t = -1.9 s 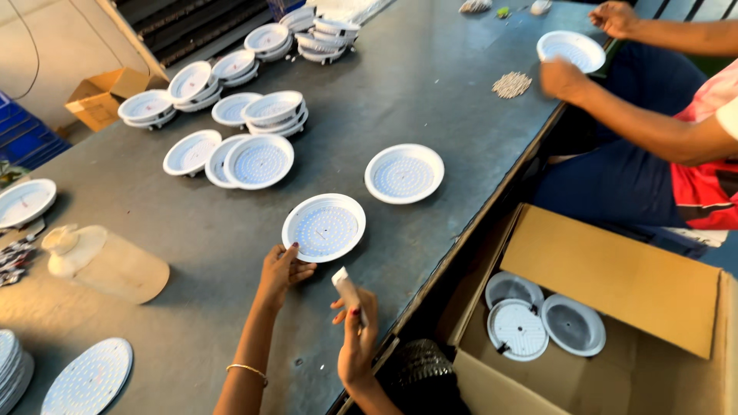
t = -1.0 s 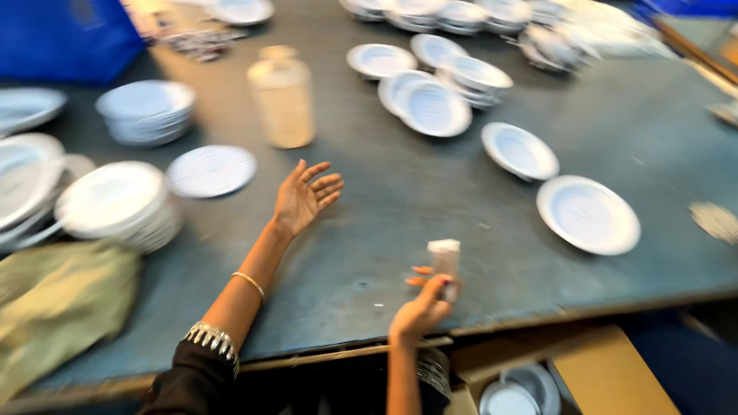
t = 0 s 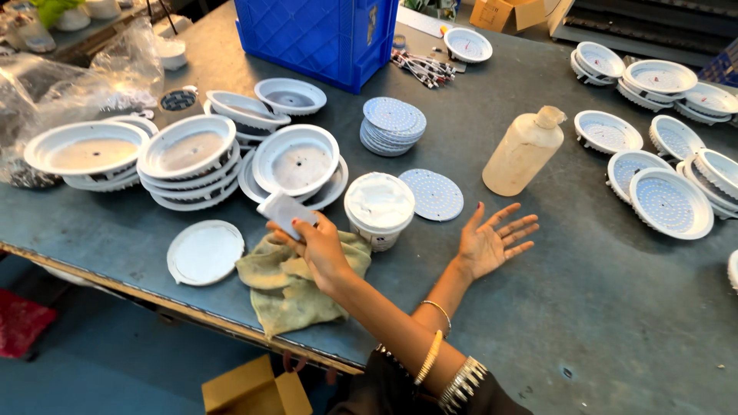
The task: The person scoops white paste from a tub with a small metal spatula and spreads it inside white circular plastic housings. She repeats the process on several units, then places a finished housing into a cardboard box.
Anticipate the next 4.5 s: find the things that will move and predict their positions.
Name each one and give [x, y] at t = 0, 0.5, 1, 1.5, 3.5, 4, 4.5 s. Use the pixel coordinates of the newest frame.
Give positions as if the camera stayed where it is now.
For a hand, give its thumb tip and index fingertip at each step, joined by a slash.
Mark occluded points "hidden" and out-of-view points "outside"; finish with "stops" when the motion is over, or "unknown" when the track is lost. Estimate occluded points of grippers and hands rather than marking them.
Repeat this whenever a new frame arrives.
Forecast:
small metal spatula: [288, 214] [279, 178] [279, 178] [279, 178] hidden hidden hidden
left hand: [479, 200]/[518, 204] [479, 200]/[519, 202] [480, 205]/[517, 208] [466, 209]/[508, 212] unknown
right hand: [297, 222]/[290, 215] [307, 252]/[297, 220] outside outside outside outside outside

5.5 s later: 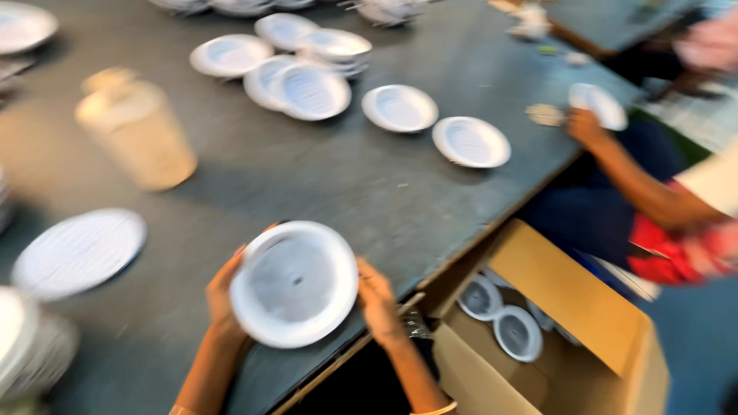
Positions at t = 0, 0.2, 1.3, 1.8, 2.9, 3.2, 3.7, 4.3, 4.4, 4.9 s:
empty white round housing: [294, 284] [297, 281] [309, 283] [311, 283] [310, 279] [313, 277] [320, 269] [307, 245] [281, 278] outside
left hand: [240, 253]/[271, 233] [227, 240]/[280, 229] [263, 245]/[285, 242] [266, 247]/[285, 241] [260, 253]/[280, 253] [267, 253]/[286, 254] [275, 246]/[290, 246] [231, 229]/[252, 219] [192, 265]/[215, 245] unknown
right hand: [354, 273]/[342, 254] [366, 267]/[343, 253] [366, 273]/[355, 255] [373, 269]/[356, 257] [347, 316]/[353, 253] [342, 314]/[352, 252] [353, 303]/[355, 251] [366, 257]/[356, 241] [361, 261]/[352, 244] [355, 250]/[340, 233]

